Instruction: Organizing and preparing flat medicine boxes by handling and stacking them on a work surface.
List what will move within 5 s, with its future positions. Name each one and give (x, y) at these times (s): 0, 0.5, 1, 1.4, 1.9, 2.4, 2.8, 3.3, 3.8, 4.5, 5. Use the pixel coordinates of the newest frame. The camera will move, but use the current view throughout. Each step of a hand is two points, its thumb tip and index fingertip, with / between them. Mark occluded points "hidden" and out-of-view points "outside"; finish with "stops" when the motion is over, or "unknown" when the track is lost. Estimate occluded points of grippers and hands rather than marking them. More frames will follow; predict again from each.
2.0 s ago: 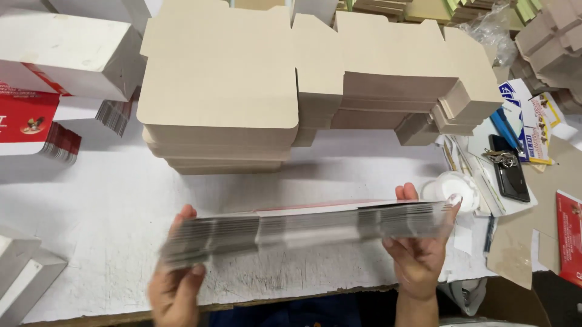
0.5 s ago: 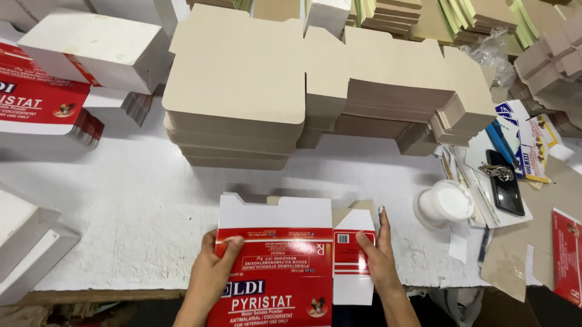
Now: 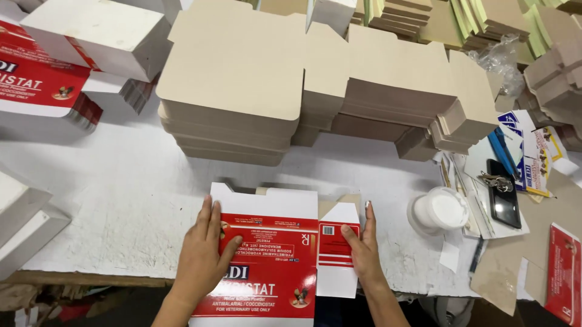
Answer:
stack of folded red-and-white Pyristat cartons: (277, 254) (282, 256) (266, 241) (260, 232) stops
left hand: (240, 239)/(216, 203) (243, 236)/(217, 203) (296, 237)/(288, 204) (307, 217)/(307, 202) (305, 203)/(303, 196) (304, 232)/(301, 202) (297, 270)/(302, 240) (303, 206)/(299, 200) (301, 251)/(302, 201) (341, 259)/(355, 257) (308, 247)/(332, 249)
right hand: (346, 225)/(368, 205) (347, 224)/(369, 205) (337, 212)/(359, 192) (331, 205)/(357, 186) stops

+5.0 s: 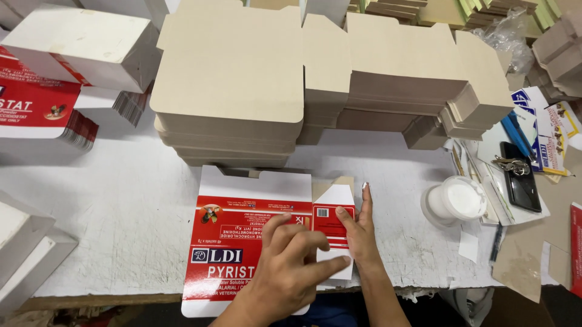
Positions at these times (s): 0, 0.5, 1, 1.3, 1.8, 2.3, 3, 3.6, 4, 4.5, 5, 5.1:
left hand: (319, 258)/(345, 260) (198, 295)/(150, 280) (134, 304)/(49, 268) (126, 174)/(63, 132) (114, 205)/(101, 238) (100, 213)/(91, 246) (22, 282)/(44, 301) outside (8, 309)/(31, 324) outside (11, 310)/(35, 324) (8, 309)/(33, 324)

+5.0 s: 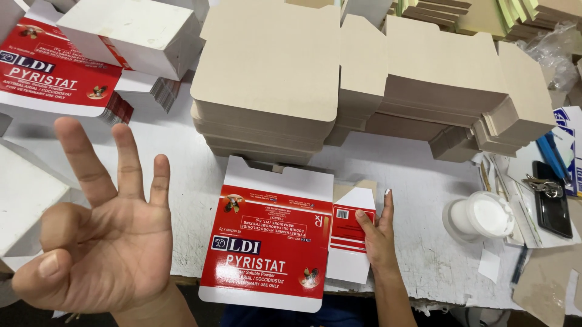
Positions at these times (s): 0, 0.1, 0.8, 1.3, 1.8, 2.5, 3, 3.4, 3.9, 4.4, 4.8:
left hand: (61, 260)/(77, 278) (59, 259)/(75, 278) (91, 253)/(69, 133) (99, 252)/(77, 134) (97, 253)/(78, 131) outside/(0, 160) outside/(21, 163) (84, 257)/(76, 131) (4, 237)/(75, 137) outside/(69, 295) (14, 217)/(124, 277)

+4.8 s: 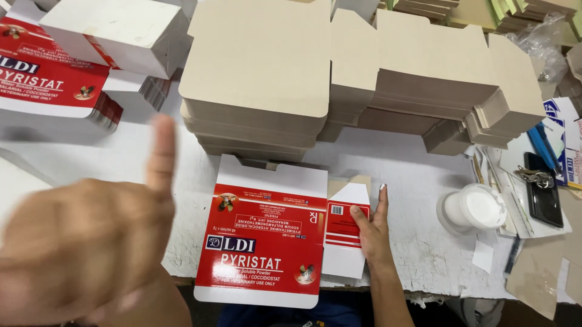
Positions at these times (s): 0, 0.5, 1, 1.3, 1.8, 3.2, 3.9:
stack of folded red-and-white Pyristat cartons: (283, 233) (290, 233) (285, 192) (287, 184) (291, 189) (299, 225) (300, 220)
left hand: outside/(112, 282) (243, 224)/(198, 194) (216, 220)/(205, 206) (208, 229)/(205, 205) (234, 217)/(224, 204) (342, 227)/(340, 198) (337, 241)/(332, 193)
right hand: (355, 206)/(384, 189) (368, 220)/(398, 190) (366, 213)/(385, 174) (360, 207)/(377, 175) (358, 202)/(381, 168) (365, 201)/(386, 181) (365, 197)/(386, 178)

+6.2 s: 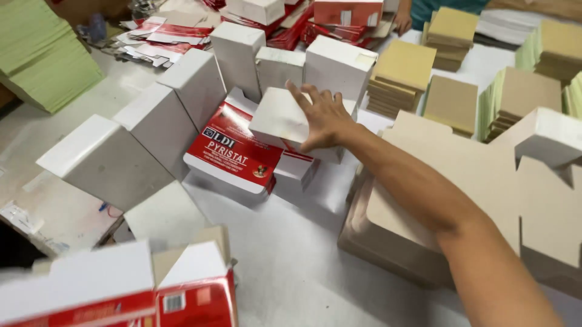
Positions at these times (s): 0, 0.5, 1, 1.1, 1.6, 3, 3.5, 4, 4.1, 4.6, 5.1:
stack of folded red-and-white Pyristat cartons: hidden (213, 183) (247, 132) (246, 134) (228, 136) hidden (328, 188) hidden hidden hidden hidden
white box with red tape: (296, 125) (363, 83) (360, 72) (333, 70) (276, 120) (516, 235) (516, 235) (516, 235) (516, 235) hidden hidden
single Pyristat carton blank with beige back: (541, 204) (541, 204) (541, 204) (541, 204) (541, 204) outside outside outside outside outside outside
right hand: (307, 150)/(295, 79) (345, 94)/(394, 16) (349, 80)/(389, 10) (329, 82)/(360, 15) (295, 144)/(291, 75) outside outside outside outside outside outside

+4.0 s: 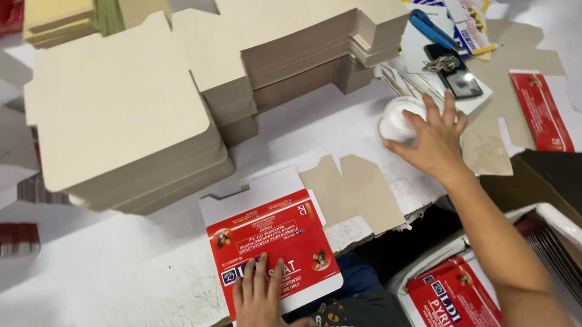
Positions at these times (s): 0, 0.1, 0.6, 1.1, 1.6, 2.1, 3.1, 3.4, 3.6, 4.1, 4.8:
single Pyristat carton blank with beige back: (291, 234) (293, 232) (288, 227) (285, 228) (286, 230) (279, 229) (284, 225) (283, 225) (272, 232) stops
left hand: (305, 305)/(275, 254) (305, 311)/(279, 258) (298, 298)/(273, 253) (298, 298)/(272, 251) (301, 298)/(273, 254) (300, 294)/(271, 253) (300, 295)/(272, 254) (294, 295)/(267, 257) (264, 267)/(239, 242) (264, 270)/(230, 242) (265, 273)/(233, 241)
right hand: (387, 145)/(405, 112) (386, 145)/(403, 116) (389, 136)/(409, 114) (391, 137)/(410, 114) (399, 137)/(413, 115) (333, 193)/(318, 179) (338, 217)/(318, 211) (371, 182)/(375, 148) (339, 200)/(338, 163) (327, 203)/(322, 173) (327, 201)/(318, 172)

